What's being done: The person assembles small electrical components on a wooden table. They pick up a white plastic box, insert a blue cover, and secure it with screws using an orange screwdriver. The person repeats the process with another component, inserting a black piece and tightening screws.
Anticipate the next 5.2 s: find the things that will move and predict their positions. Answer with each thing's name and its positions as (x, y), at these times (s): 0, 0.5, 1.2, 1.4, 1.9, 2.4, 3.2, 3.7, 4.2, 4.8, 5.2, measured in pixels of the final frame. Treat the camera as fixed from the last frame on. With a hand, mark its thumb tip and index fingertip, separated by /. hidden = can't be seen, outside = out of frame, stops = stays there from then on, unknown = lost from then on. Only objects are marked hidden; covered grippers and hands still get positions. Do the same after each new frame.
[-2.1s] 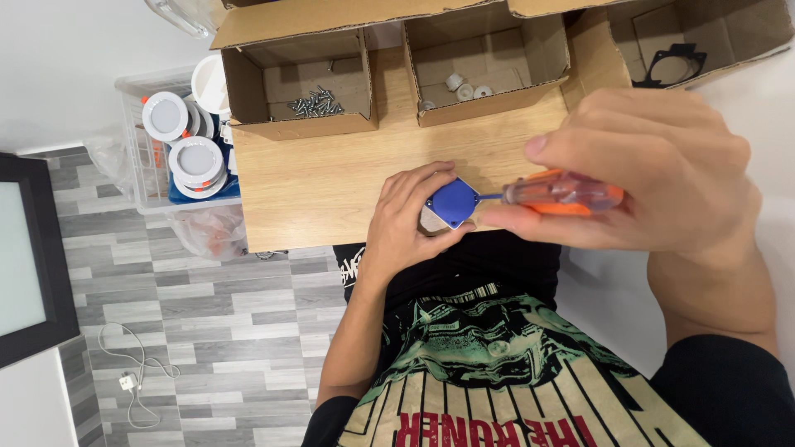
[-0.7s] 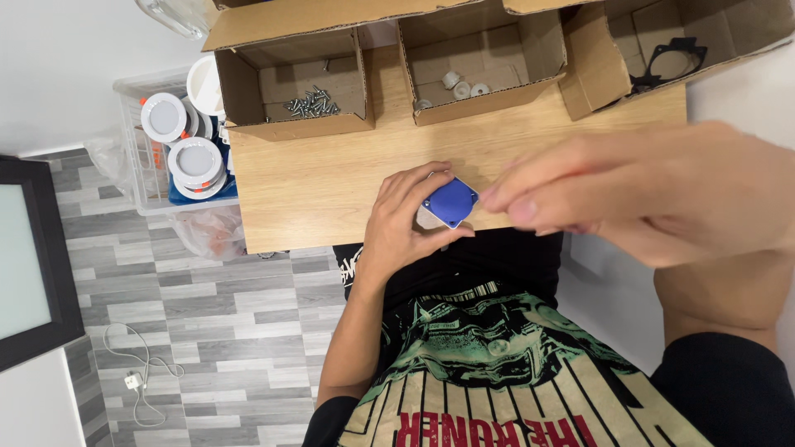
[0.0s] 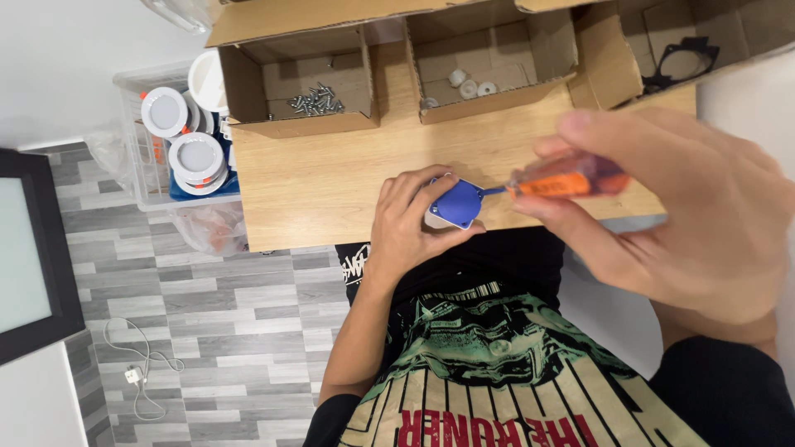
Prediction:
orange-handled screwdriver: (547, 183) (534, 140) (387, 72) (442, 93) (562, 199) (569, 212) (623, 242) (615, 182) (553, 186) stops
white box with blue cover: (456, 204) (456, 198) (445, 177) (444, 180) (444, 180) (444, 180) (442, 184) (450, 205) stops
small silver screw: hidden hidden (311, 63) (305, 85) (381, 192) (390, 210) (478, 270) (479, 201) stops
left hand: (485, 230)/(453, 177) (480, 223)/(454, 173) (470, 207)/(437, 158) (439, 215)/(407, 170) (380, 217)/(361, 189) (398, 213)/(394, 202) (427, 217)/(457, 188) (475, 232)/(452, 189) stops
right hand: (525, 197)/(558, 143) (570, 161)/(590, 108) (406, 93)/(421, 72) (468, 112)/(505, 88) (616, 215)/(681, 197) (620, 229)/(683, 207) (692, 242)/(722, 183) (670, 181)/(787, 101) (580, 202)/(566, 130) (496, 216)/(554, 136) (545, 212)/(551, 123)

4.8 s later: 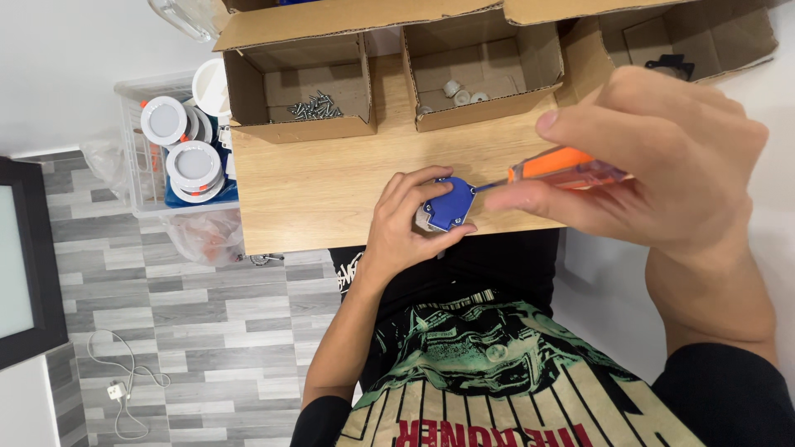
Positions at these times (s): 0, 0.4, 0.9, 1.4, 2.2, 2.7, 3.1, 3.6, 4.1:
small silver screw: (472, 190) (473, 189) (475, 189) (477, 188) (482, 189) (494, 186) (494, 185) (495, 185) hidden
right hand: (493, 204)/(547, 127) (540, 197)/(545, 109) (490, 207)/(544, 133) (519, 195)/(536, 116) (506, 186)/(528, 119) (503, 199)/(505, 128) (499, 174)/(523, 122) (539, 179)/(496, 114) (480, 167)/(527, 137)

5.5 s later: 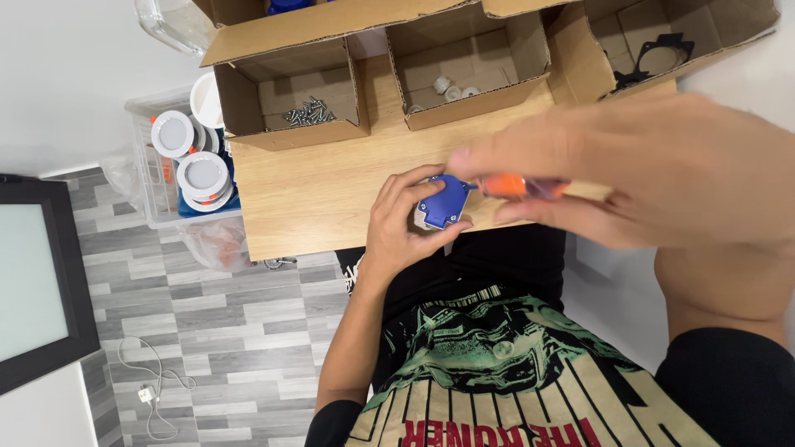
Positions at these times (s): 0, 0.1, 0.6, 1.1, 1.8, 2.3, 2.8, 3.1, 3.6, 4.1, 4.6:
orange-handled screwdriver: (507, 185) (506, 175) (505, 175) (499, 171) (501, 181) (512, 183) (519, 179) (611, 170) (639, 153) (575, 148) (533, 160)
left hand: (471, 224)/(439, 186) (471, 225)/(439, 185) (472, 224)/(439, 186) (472, 225)/(440, 187) (471, 224)/(439, 186) (471, 224)/(440, 186) (471, 224)/(441, 189) (467, 221)/(440, 191) (463, 216)/(458, 193) (460, 227)/(448, 178) (434, 234)/(417, 178)
right hand: (525, 203)/(462, 171) (481, 204)/(476, 144) (529, 195)/(459, 138) (456, 204)/(472, 127) (449, 220)/(471, 144) (516, 203)/(485, 148) (452, 183)/(513, 150) (607, 128)/(713, 71) (703, 99)/(736, 103) (596, 156)/(636, 145) (541, 180)/(556, 156)

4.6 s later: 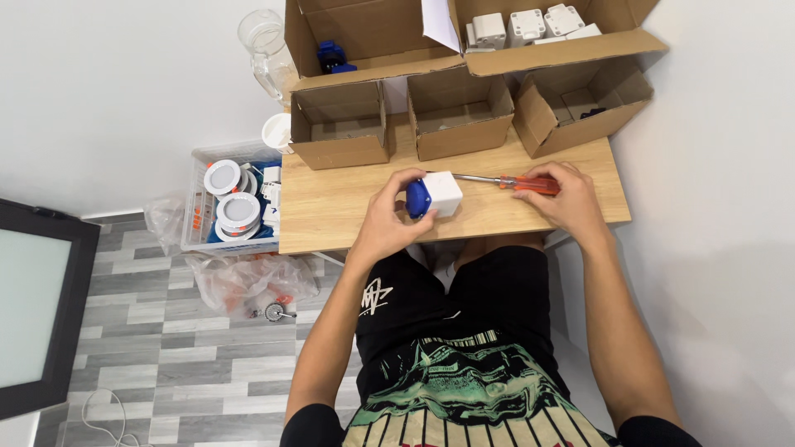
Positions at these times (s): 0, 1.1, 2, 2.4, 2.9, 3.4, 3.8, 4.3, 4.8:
orange-handled screwdriver: (509, 183) (495, 165) stops
white box with blue cover: (434, 195) (445, 188) (449, 191) (448, 187) (452, 189) (453, 191) (451, 186) (425, 193) (228, 189)
left hand: (433, 217)/(423, 173) (450, 201)/(440, 164) (454, 210)/(442, 164) (448, 203)/(435, 162) (452, 205)/(447, 171) (454, 207)/(447, 168) (455, 207)/(441, 159) (440, 213)/(422, 173) (195, 195)/(212, 171)
right hand: (515, 194)/(525, 176) (457, 220)/(465, 158) (457, 221)/(461, 163) (461, 216)/(463, 171) (466, 213)/(464, 168) (466, 212)/(465, 161) (459, 221)/(457, 176) (458, 228)/(461, 164) (458, 217)/(449, 190)

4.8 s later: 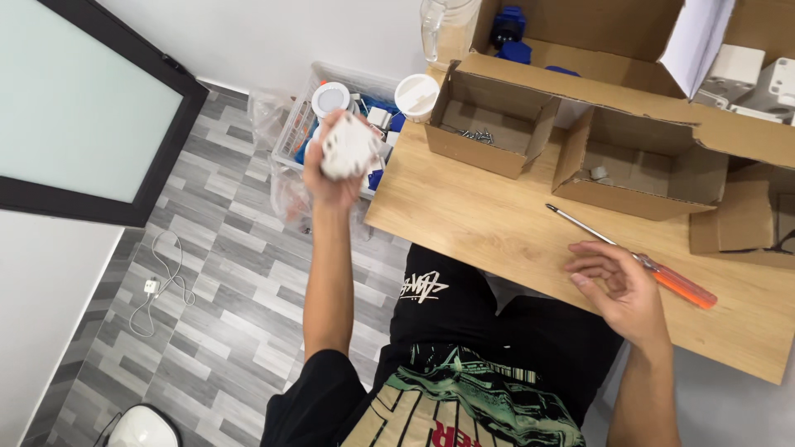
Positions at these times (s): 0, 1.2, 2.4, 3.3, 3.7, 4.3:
blue cover with black socket: (508, 25) (508, 25) hidden (504, 229) (536, 252) (549, 272)
left hand: (317, 144)/(341, 120) outside (511, 16)/outside (494, 237)/(513, 199) (542, 284)/(552, 231) (552, 297)/(564, 254)
right hand: (573, 282)/(579, 248) (572, 276)/(572, 253) (571, 273)/(573, 248) (617, 271)/(621, 253) outside (756, 224)/(758, 222)

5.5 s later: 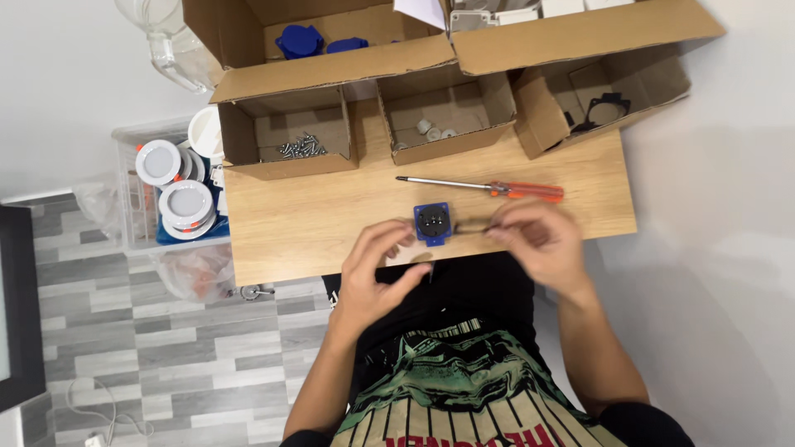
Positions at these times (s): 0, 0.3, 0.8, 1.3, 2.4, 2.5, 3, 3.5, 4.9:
blue cover with black socket: (432, 222) (432, 222) (432, 222) (432, 222) (435, 221) (435, 221) (435, 223) (441, 223) (415, 225)
black gasket: (476, 226) (450, 260) (443, 224) (435, 216) (435, 221) (437, 221) (435, 222) (441, 223) (417, 225)
left hand: (431, 265)/(414, 229) (435, 267)/(435, 262) (426, 232)/(432, 229) (420, 225)/(426, 221) (420, 235)/(425, 236) (420, 236)/(424, 238) (429, 242)/(423, 238) (441, 248)/(427, 223) (403, 231)/(404, 214)
right hand: (490, 228)/(498, 216) (462, 253)/(461, 245) (457, 229)/(453, 228) (452, 219)/(447, 219) (450, 226)/(449, 230) (450, 226)/(448, 229) (450, 236)/(447, 232) (462, 214)/(451, 198) (427, 216)/(419, 210)

